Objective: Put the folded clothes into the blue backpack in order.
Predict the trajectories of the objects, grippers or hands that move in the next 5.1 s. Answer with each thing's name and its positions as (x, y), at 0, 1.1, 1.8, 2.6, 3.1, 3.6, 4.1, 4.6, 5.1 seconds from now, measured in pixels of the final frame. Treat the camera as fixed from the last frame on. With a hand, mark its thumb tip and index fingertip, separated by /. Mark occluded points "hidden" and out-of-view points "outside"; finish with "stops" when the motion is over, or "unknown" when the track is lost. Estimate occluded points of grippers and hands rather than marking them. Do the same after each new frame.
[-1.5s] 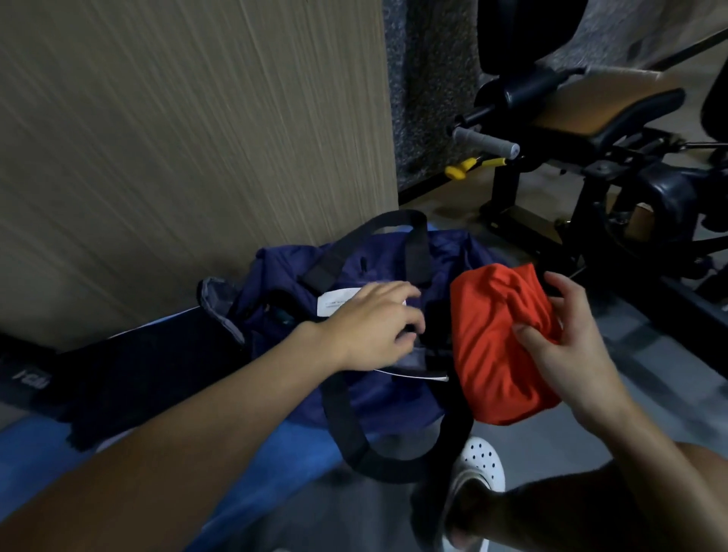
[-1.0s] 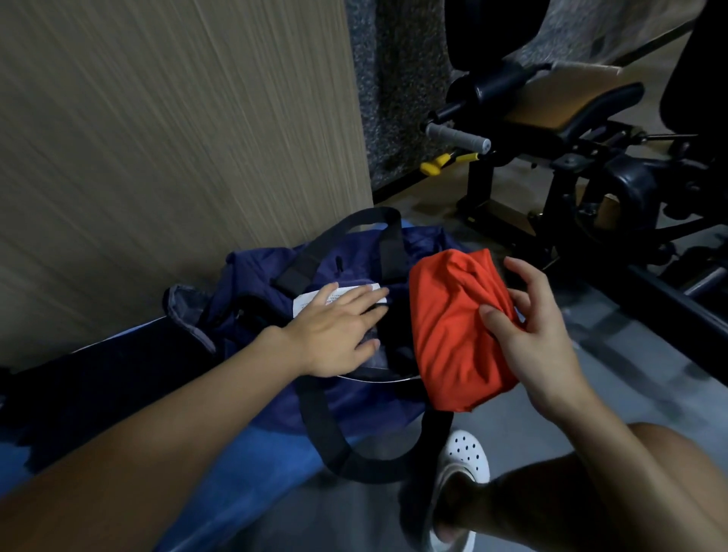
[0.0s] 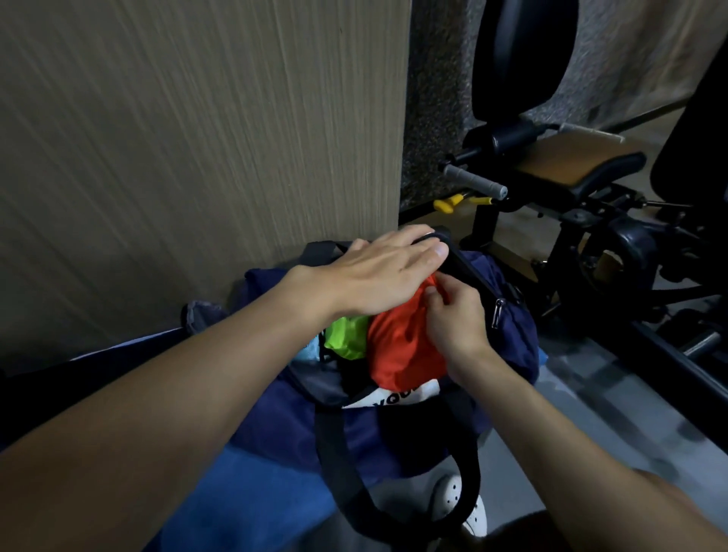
red folded garment: (404, 339) (411, 324) (412, 317) (409, 302) (399, 311) (400, 308) (392, 312) (427, 344) (427, 344)
navy blue duffel bag: (381, 376) (379, 368) (380, 364) (380, 363) (380, 367) (381, 366) (383, 362) (405, 364) (371, 342)
left hand: (443, 246)/(442, 237) (398, 296)/(425, 236) (392, 288)/(409, 232) (379, 299)/(404, 225) (383, 300)/(410, 223) (380, 303)/(409, 224) (374, 307)/(404, 228) (300, 352)/(322, 286) (96, 414)/(102, 386)
right hand: (430, 287)/(419, 273) (407, 345)/(413, 297) (403, 358)/(419, 284) (388, 326)/(410, 286) (393, 319)/(404, 274) (385, 328)/(403, 280) (378, 325)/(390, 279) (319, 395)/(311, 369) (135, 424)/(141, 398)

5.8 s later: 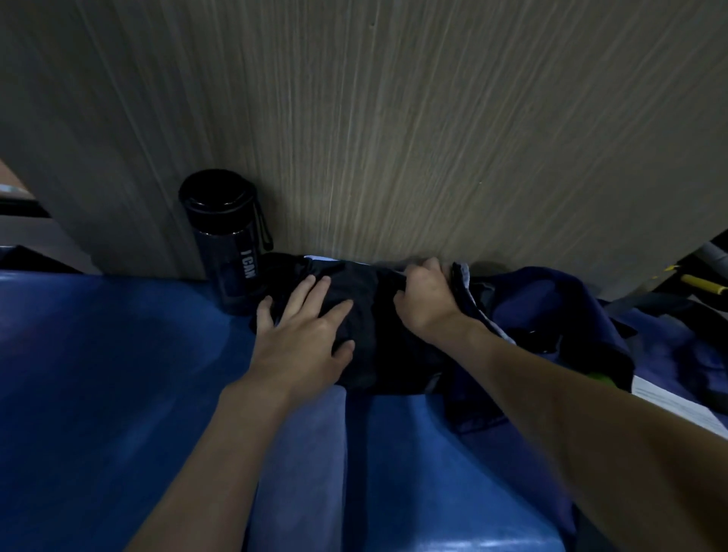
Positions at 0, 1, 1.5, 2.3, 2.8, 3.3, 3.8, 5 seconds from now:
black folded garment: (370, 328) (366, 326) (327, 326) (365, 299) (629, 396) outside outside outside
navy blue duffel bag: (591, 387) (591, 387) (591, 387) (591, 387) (591, 387) (591, 387) (591, 387) (641, 436)
left hand: (352, 334)/(349, 291) (342, 296)/(340, 272) (319, 320)/(281, 257) (344, 280)/(303, 233) (557, 361)/(572, 327) outside outside (695, 430)/(665, 359)
right hand: (402, 295)/(407, 284) (372, 275)/(389, 234) (356, 274)/(365, 244) (370, 262)/(372, 236) (705, 362)/(719, 264) outside outside outside

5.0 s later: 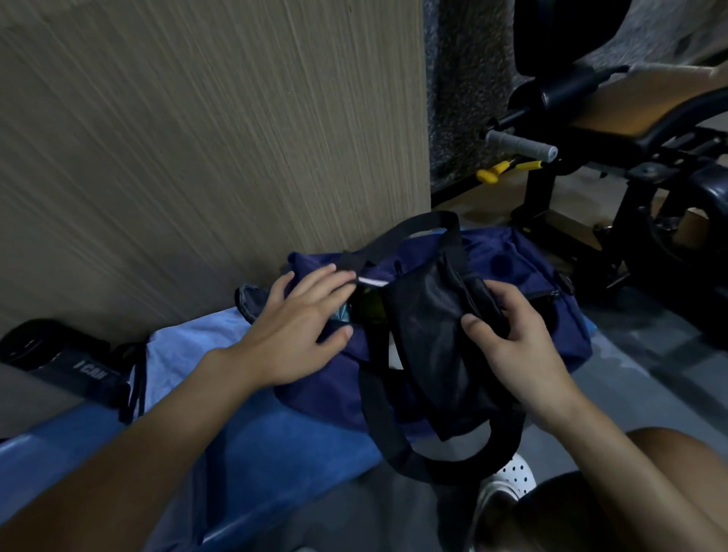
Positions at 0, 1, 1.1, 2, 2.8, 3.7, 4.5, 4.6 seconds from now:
black folded garment: (444, 341) (368, 275) (364, 273) (349, 281) (329, 287) (339, 281) (339, 287) (337, 289)
navy blue duffel bag: (432, 330) (438, 341) (438, 340) (438, 340) (443, 336) (448, 336) stops
left hand: (350, 326)/(356, 283) (334, 269)/(313, 203) (330, 278)/(321, 200) (316, 310)/(317, 219) (305, 322)/(311, 231) (325, 312)/(319, 210) (319, 313)/(309, 211) (319, 315)/(310, 213)
right hand: (463, 311)/(465, 285) (401, 253)/(410, 229) (396, 254)/(414, 222) (362, 283)/(389, 236) (353, 271)/(373, 219) (335, 285)/(349, 248) (341, 280)/(346, 260) (334, 282)/(335, 261)

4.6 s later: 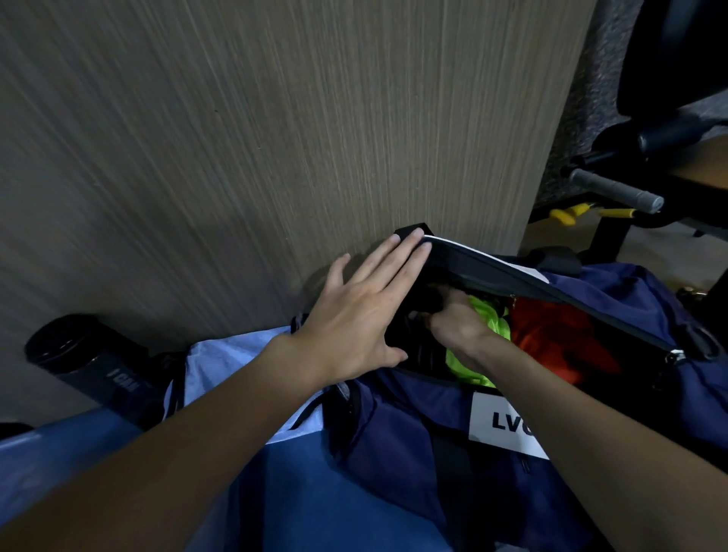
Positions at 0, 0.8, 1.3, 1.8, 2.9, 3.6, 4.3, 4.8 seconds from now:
light blue satin garment: (237, 370) (237, 370) (237, 370) (237, 370) (237, 370) (237, 370) (244, 388) (223, 392)
navy blue duffel bag: (523, 396) (522, 398) (524, 396) (525, 398) (503, 373) stops
left hand: (405, 361)/(421, 238) (407, 364)/(416, 242) (404, 362)/(419, 240) (406, 364)/(423, 241) (298, 369)/(305, 335) (240, 397)/(233, 360) (236, 398)/(235, 362) (228, 393)/(231, 362)
right hand: (413, 318)/(414, 292) (389, 363)/(400, 299) (446, 331)/(455, 302) (436, 360)/(453, 305) (339, 406)/(343, 413) (282, 347)/(298, 326) (300, 343)/(297, 336) (245, 336)/(244, 327)

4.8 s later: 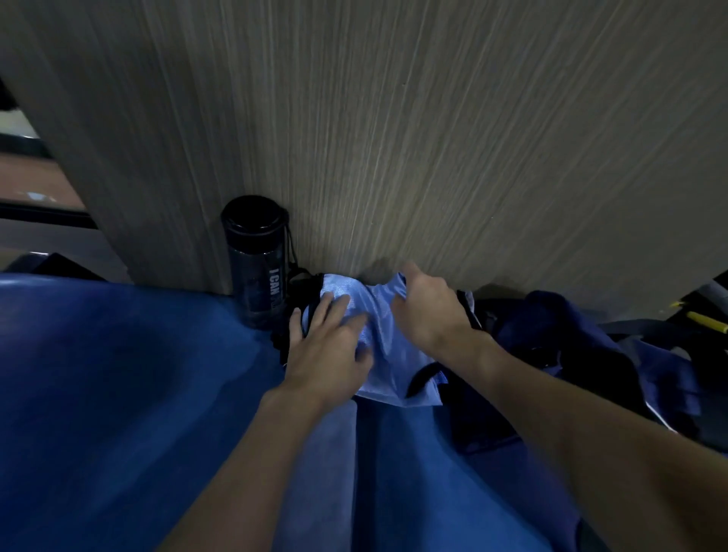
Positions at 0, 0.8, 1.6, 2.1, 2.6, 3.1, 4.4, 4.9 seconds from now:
light blue satin garment: (381, 339) (353, 329) (569, 376) outside outside outside outside (716, 421)
navy blue duffel bag: (591, 398) (591, 398) (591, 398) (591, 398) (591, 398) (591, 398) (626, 462) (624, 461)
left hand: (366, 339)/(370, 309) (334, 339)/(326, 288) (512, 369)/(492, 353) (699, 498)/outside outside outside/(717, 507) outside outside
right hand: (403, 292)/(401, 283) (345, 295)/(373, 287) (555, 376)/(579, 284) outside outside outside outside (707, 408)/outside

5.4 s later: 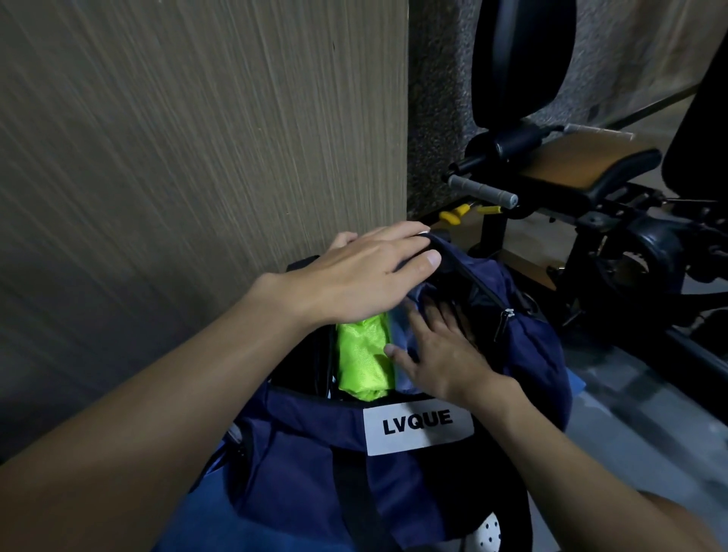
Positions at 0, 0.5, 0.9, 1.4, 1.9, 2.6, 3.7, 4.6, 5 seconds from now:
light blue satin garment: (405, 339) (403, 327) (410, 333) (403, 339) (408, 334) (406, 343) (431, 350) stops
navy blue duffel bag: (398, 401) (399, 402) (401, 402) (399, 404) (402, 400) (401, 401) (412, 395) (413, 360) (413, 360)
left hand: (436, 251)/(435, 236) (441, 252)/(441, 244) (442, 255)/(440, 244) (420, 312)/(432, 238) (416, 314)/(434, 239) (404, 327)/(439, 236) (375, 362)/(402, 273) (95, 472)/(96, 438) (111, 485)/(108, 434)
right hand: (387, 342)/(407, 294) (397, 348)/(406, 320) (394, 334)/(426, 291) (388, 344)/(412, 309) (378, 359)/(402, 300) (380, 370)/(391, 305) (368, 408)/(376, 380) (158, 430)/(177, 392) (195, 394)/(201, 370)

